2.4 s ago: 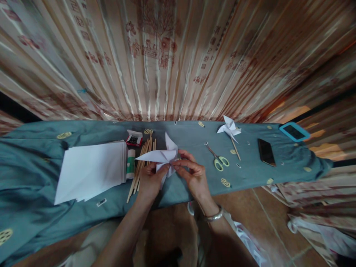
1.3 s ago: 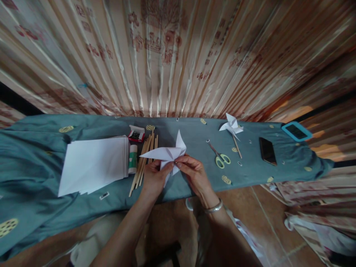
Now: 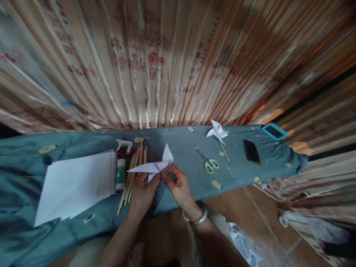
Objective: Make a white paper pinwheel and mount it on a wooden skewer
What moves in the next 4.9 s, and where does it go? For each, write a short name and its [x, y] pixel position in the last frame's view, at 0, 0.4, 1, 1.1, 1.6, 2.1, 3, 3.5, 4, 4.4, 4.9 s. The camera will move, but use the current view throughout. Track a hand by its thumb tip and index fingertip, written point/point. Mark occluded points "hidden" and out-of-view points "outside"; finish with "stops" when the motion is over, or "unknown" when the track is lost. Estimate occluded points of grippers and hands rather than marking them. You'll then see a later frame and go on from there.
white paper pinwheel: [156, 167] [157, 167] [156, 167] [156, 167] [161, 168] [164, 172] [162, 172] [162, 174] [161, 172] stops
right hand: [162, 174]/[161, 176] [162, 174]/[162, 176] [162, 175]/[163, 174] [162, 175]/[164, 172] [163, 176]/[174, 154] [163, 176]/[166, 165] stops

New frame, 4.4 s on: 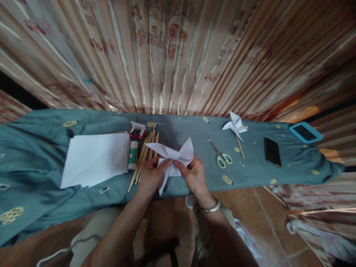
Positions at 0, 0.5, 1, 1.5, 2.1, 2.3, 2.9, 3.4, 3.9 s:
white paper pinwheel: [173, 157] [172, 157] [171, 157] [172, 158] [173, 158] [173, 159] [186, 156] [193, 155] [192, 155]
left hand: [174, 159]/[170, 158] [174, 159]/[170, 158] [173, 160]/[170, 159] [174, 159]/[171, 159] [175, 163]/[172, 158] [174, 164]/[172, 158] [157, 154]/[160, 153] [145, 154]/[149, 149] [147, 155]/[150, 146]
right hand: [174, 161]/[176, 152] [174, 160]/[176, 153] [173, 160]/[176, 153] [174, 160]/[176, 155] [175, 161]/[178, 152] [175, 162]/[178, 152] [187, 158]/[189, 154] [194, 159]/[195, 154] [193, 160]/[195, 155]

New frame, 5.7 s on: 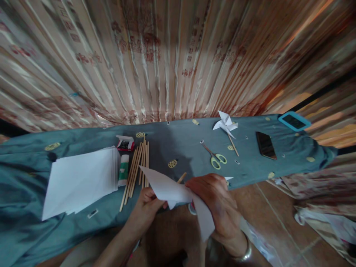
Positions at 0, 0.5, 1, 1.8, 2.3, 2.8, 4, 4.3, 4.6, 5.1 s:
white paper pinwheel: [182, 194] [182, 194] [183, 188] [174, 174] [173, 177] [172, 178] [173, 179] [172, 180] stops
wooden skewer: [170, 195] [169, 200] [166, 201] [161, 203] [158, 213] [159, 212] [163, 219] [163, 222] [161, 222] [162, 225]
left hand: [169, 194]/[165, 210] [170, 198]/[164, 210] [172, 192]/[176, 200] [167, 193]/[170, 195] [171, 198]/[171, 199] [172, 198]/[172, 196] [176, 200]/[177, 210] [175, 202]/[175, 212] [173, 202]/[171, 213] [174, 207]/[174, 213]
right hand: [195, 199]/[187, 184] [192, 199]/[186, 186] [193, 191]/[188, 182] [175, 178]/[176, 174] [173, 182]/[175, 179] [174, 184]/[175, 182] [173, 185]/[174, 184] [173, 186]/[172, 182] [171, 186]/[172, 182] [171, 188]/[172, 185]

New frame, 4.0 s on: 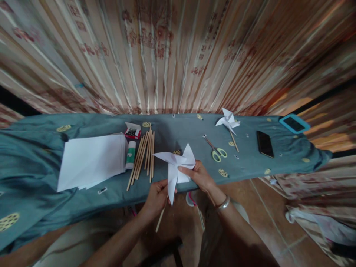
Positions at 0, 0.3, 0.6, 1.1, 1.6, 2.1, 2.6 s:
wooden skewer: [166, 199] [166, 200] [165, 200] [166, 203] [164, 203] [166, 205] [165, 207]
left hand: [179, 183]/[179, 193] [178, 184]/[177, 194] [177, 184]/[174, 195] [178, 188]/[176, 195] [175, 188]/[175, 194] stops

